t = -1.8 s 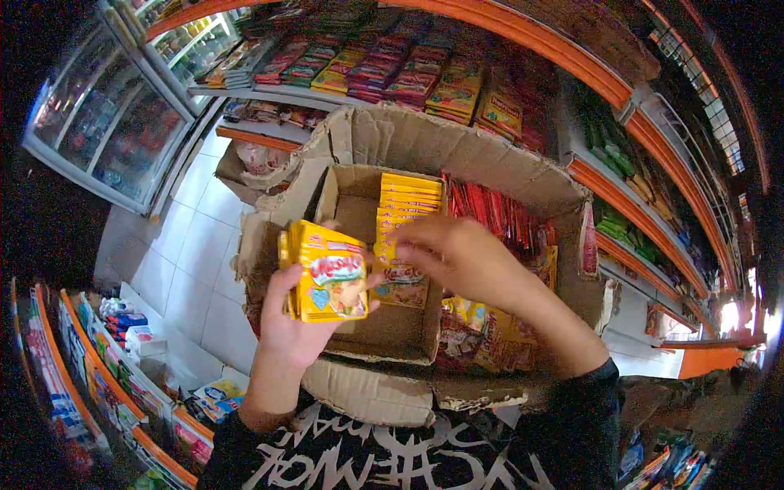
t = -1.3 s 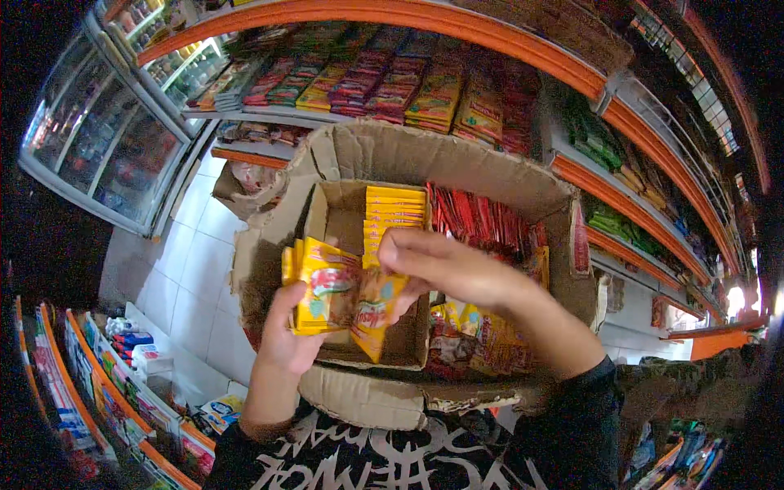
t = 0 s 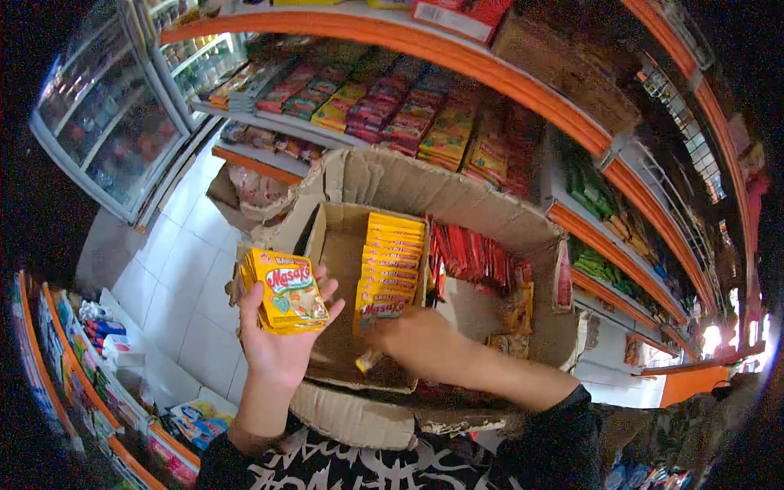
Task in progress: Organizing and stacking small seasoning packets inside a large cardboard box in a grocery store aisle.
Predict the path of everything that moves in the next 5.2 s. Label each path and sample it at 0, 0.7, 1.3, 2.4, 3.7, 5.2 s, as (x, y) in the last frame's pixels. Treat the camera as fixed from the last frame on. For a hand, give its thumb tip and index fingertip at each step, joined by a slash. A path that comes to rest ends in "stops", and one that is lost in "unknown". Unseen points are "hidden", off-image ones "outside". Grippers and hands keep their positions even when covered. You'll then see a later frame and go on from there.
stack of yellow Masako packets: (287, 292) (283, 299) (308, 303) (280, 297) (294, 285) (293, 279)
yellow Masako packet: (371, 355) (372, 338) (382, 330) stops
yellow Masako packet: hidden hidden hidden (379, 294) (477, 242) (419, 297)
left hand: (252, 281)/(300, 262) (243, 291)/(293, 261) (278, 295)/(315, 267) (248, 287)/(279, 254) (264, 270)/(298, 246) (265, 264)/(297, 243)
right hand: (398, 343)/(377, 334) (392, 332)/(369, 319) (390, 301)/(375, 281) (407, 302)/(398, 242) (503, 234)/(502, 227) (432, 301)/(414, 267)

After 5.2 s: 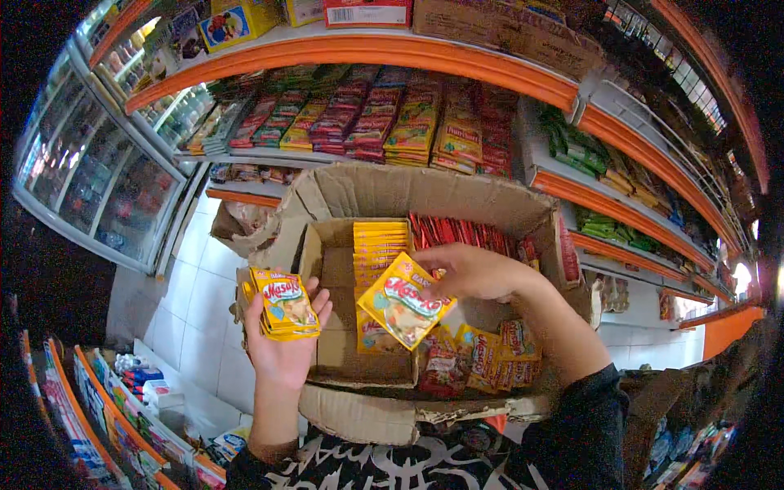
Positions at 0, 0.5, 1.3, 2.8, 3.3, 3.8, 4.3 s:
stack of yellow Masako packets: (284, 304) (283, 299) (335, 323) (292, 321) (287, 320) (281, 319) (322, 315)
yellow Masako packet: (407, 300) (375, 349) (387, 345) (387, 345) (387, 345) (387, 345) hidden
yellow Masako packet: hidden hidden hidden (453, 245) (466, 243) (411, 247) (384, 350)
left hand: (255, 295)/(283, 270) (247, 287)/(283, 259) (329, 311)/(355, 298) (261, 304)/(300, 273) unknown
right hand: (419, 303)/(398, 271) (393, 342)/(375, 330) (376, 290)/(353, 272) (464, 237)/(446, 217) (493, 247)/(471, 237) (442, 264)/(435, 253) (412, 360)/(391, 354)

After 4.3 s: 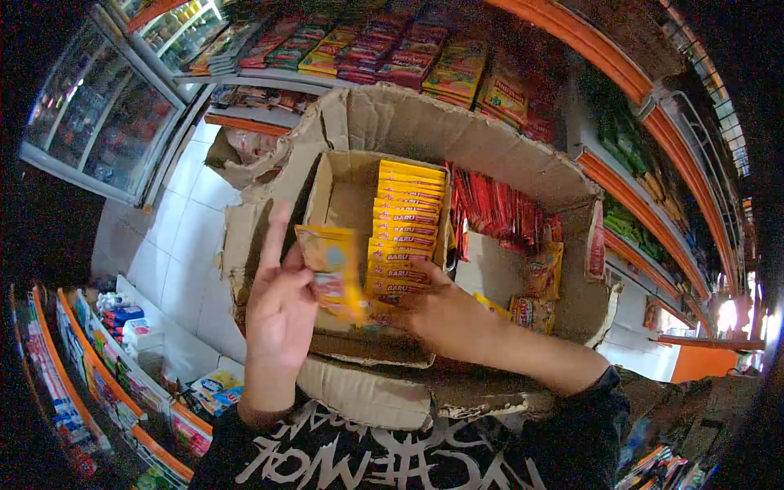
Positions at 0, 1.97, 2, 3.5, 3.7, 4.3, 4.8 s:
stack of yellow Masako packets: (331, 269) (387, 318) (386, 319) hidden hidden hidden hidden
row of yellow Masako packets: (407, 227) (407, 227) (407, 227) (412, 204) (406, 202) (408, 206) (404, 223)
left hand: (303, 277)/(295, 210) (255, 256)/(281, 205) (259, 257)/(281, 205) (365, 316)/(352, 286) (357, 337)/(339, 322) (379, 268)/(330, 205) (472, 404)/(535, 359)
right hand: (419, 328)/(396, 318) (416, 330)/(394, 314) (413, 326)/(391, 309) (374, 266)/(363, 237) (367, 264)/(355, 239) (391, 281)/(385, 256) (541, 261)/(542, 238)

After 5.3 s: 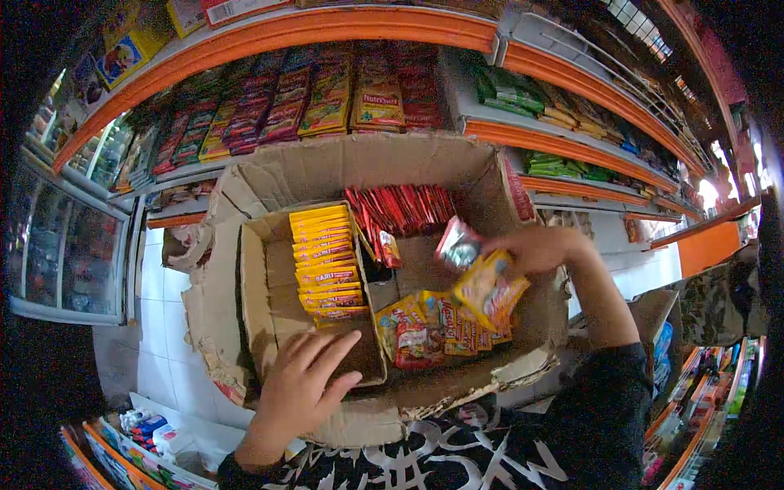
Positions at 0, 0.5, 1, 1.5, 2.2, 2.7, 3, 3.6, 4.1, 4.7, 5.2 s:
fanned bunch of yellow Masako packets: (488, 296) (478, 280) (473, 321) (463, 337) (349, 268) (248, 328) (251, 321) (259, 312) (263, 312) (200, 327) (210, 327)
red seasoning packet: (458, 246) (421, 257) stops
yellow Masako packet: hidden hidden hidden hidden hidden (267, 319) (289, 289) (287, 321) (286, 318) (310, 348) (315, 334)
left hand: (365, 382)/(355, 335) (347, 362)/(341, 321) (329, 367)/(328, 334) (301, 347)/(311, 328) (297, 350)/(281, 285) (253, 344)/(280, 284) (279, 341)/(287, 292) (285, 335)/(277, 293) (285, 335)/(283, 295) (220, 345)/(198, 311) (227, 344)/(209, 308)
right hand: (501, 282)/(483, 251) (490, 260)/(471, 233) (480, 300)/(454, 284) (473, 336)/(454, 317) (397, 295)/(376, 270) (302, 325)/(283, 229) (319, 294)/(314, 255) (332, 318)/(289, 291) (338, 331)/(304, 338) (338, 337)/(340, 319) (347, 324)/(311, 318)

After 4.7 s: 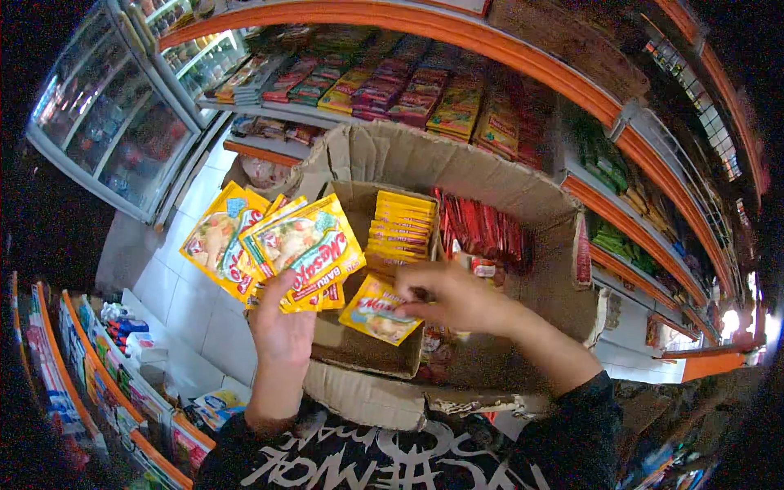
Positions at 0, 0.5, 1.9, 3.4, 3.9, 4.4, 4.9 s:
fanned bunch of yellow Masako packets: (272, 249) (285, 252) (307, 256) (292, 252) (303, 251) (322, 251) (305, 255)
yellow Masako packet: (381, 311) (379, 303) (395, 303) hidden hidden hidden hidden
yellow Masako packet: (309, 247) (320, 251) (471, 230) (401, 286) (390, 302) (389, 308) (388, 315)
yellow Masako packet: hidden hidden (333, 263) (315, 256) (333, 262) (357, 284) (406, 265)
left hand: (288, 273)/(274, 234) (297, 276)/(286, 236) (300, 267)/(312, 238) (284, 265)/(295, 235) (305, 268)/(309, 237) (319, 273)/(335, 245) (284, 259)/(312, 233)
right hand: (403, 313)/(414, 297) (408, 307)/(376, 288) (493, 235)/(489, 224) (427, 301)/(420, 269) (410, 306)/(390, 285) (385, 283)/(394, 272) (455, 262)/(455, 250)

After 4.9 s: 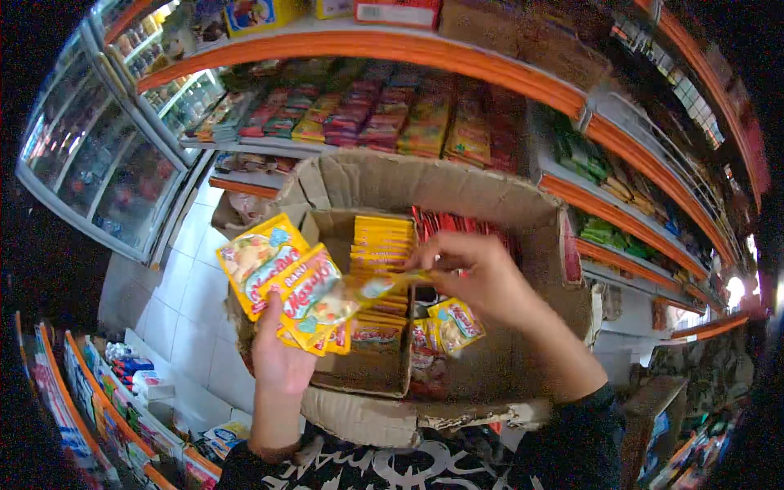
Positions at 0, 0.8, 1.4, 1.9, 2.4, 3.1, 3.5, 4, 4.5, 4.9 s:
fanned bunch of yellow Masako packets: (287, 284) (287, 284) (328, 287) (321, 281) (315, 273) (278, 284) (275, 283) (255, 287) (268, 288) (335, 323)
yellow Masako packet: (386, 285) (468, 276) (476, 301) stops
yellow Masako packet: (311, 294) (315, 294) (360, 317) (363, 318) (341, 300) (420, 254) (453, 237) (368, 338) (368, 336) hidden
yellow Masako packet: hidden hidden (328, 265) (321, 262) (316, 247) (268, 262) (264, 260) (243, 270) (259, 267) (347, 287)
left hand: (267, 290)/(292, 263) (265, 292)/(291, 267) (311, 301)/(336, 283) (297, 296)/(321, 273) (290, 295)/(324, 275) (256, 295)/(281, 267) (247, 294)/(272, 266) (230, 311)/(246, 273) (245, 300)/(266, 268) (322, 311)/(344, 287)
right hand: (431, 278)/(429, 265) (468, 250)/(457, 212) (379, 308)/(386, 268) (400, 304)/(390, 279) (372, 351)/(350, 335) (462, 240)/(462, 227) (484, 218)/(488, 209) (386, 336)/(365, 327) (390, 339)/(372, 330) (376, 310)/(383, 236)

